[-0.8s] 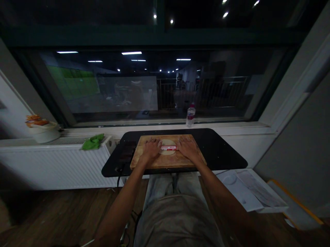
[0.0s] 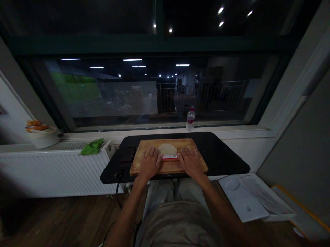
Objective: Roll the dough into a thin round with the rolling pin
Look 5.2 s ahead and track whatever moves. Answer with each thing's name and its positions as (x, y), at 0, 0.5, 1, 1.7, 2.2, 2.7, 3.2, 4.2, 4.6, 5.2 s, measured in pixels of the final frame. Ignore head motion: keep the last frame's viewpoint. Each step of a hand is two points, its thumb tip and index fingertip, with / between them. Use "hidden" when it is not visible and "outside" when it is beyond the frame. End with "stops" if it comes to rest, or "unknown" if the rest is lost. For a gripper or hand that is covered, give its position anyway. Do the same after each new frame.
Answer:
wooden rolling pin with red and white label: (170, 158) (169, 154) (170, 158) (170, 156) (169, 158) (171, 144) (176, 139) stops
left hand: (160, 155)/(158, 150) (160, 147)/(160, 144) (159, 156)/(160, 151) (159, 151)/(160, 150) (159, 153)/(160, 150) (157, 143)/(153, 136) (177, 154)/(167, 144) (175, 157)/(170, 146) (177, 156)/(175, 148) (178, 156)/(175, 148)
right hand: (179, 153)/(180, 149) (177, 146)/(178, 145) (178, 155)/(179, 149) (177, 150)/(178, 147) (177, 155)/(177, 149) (179, 149)/(178, 144) (183, 147)/(183, 142) stops

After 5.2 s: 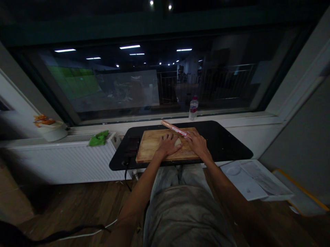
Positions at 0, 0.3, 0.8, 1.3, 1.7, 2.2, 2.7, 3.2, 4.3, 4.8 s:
wooden rolling pin with red and white label: (179, 130) (179, 131) (178, 130) (179, 130) (179, 130) (179, 130) (179, 131) (179, 130) (179, 133) (178, 139)
left hand: (181, 144)/(178, 137) (180, 142)/(171, 137) (178, 145)/(175, 138) (178, 145)/(174, 138) (180, 144)/(170, 138) (181, 146)/(174, 137) (180, 145)/(173, 139) (178, 148)/(176, 137) (179, 143)/(175, 132) (167, 135)/(166, 137)

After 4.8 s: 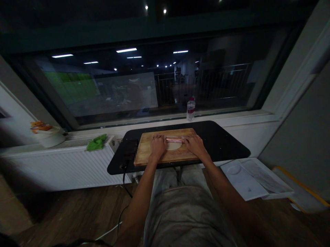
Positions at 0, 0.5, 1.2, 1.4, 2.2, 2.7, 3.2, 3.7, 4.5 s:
wooden rolling pin with red and white label: (176, 141) (174, 145) (173, 147) (172, 148) (173, 140) (174, 143) (174, 144) (174, 142) (174, 141)
left hand: (165, 137)/(165, 139) (161, 145)/(163, 145) (161, 150)/(164, 146) (161, 150)/(164, 146) (161, 137)/(160, 131) (162, 141)/(163, 142) (163, 140)/(164, 140) (164, 139)/(163, 135) (166, 138)/(164, 137)
right hand: (183, 139)/(181, 137) (184, 142)/(181, 140) (184, 147)/(178, 144) (185, 149)/(178, 146) (181, 137)/(179, 133) (182, 141)/(179, 137) (181, 142)/(181, 138) (179, 134)/(180, 135) (179, 132)/(180, 131)

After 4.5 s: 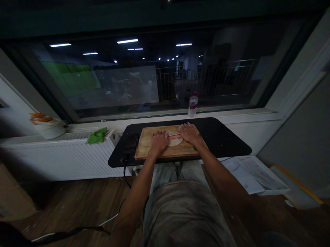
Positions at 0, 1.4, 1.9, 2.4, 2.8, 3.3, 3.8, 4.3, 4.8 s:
right hand: (180, 127)/(182, 127) (184, 137)/(185, 133) (181, 128)/(182, 131) (185, 138)/(188, 133) (183, 129)/(184, 130) (185, 140)/(188, 133) (185, 132)/(186, 130) (187, 141)/(189, 133) (186, 130)/(186, 131)

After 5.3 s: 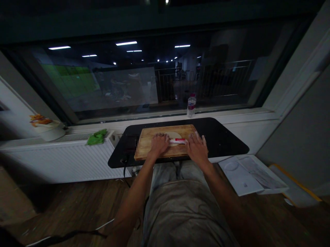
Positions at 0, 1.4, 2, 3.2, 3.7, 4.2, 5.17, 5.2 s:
left hand: (168, 136)/(167, 138) (168, 148)/(165, 139) (166, 141)/(163, 134) (165, 140)/(166, 138) (167, 136)/(167, 132) (167, 130)/(168, 128) (162, 128)/(157, 123) (162, 128)/(158, 123)
right hand: (187, 140)/(187, 135) (188, 146)/(185, 140) (187, 142)/(184, 137) (186, 144)/(183, 139) (185, 141)/(183, 137) (185, 133)/(184, 133) (184, 139)/(181, 134) (185, 138)/(182, 133)

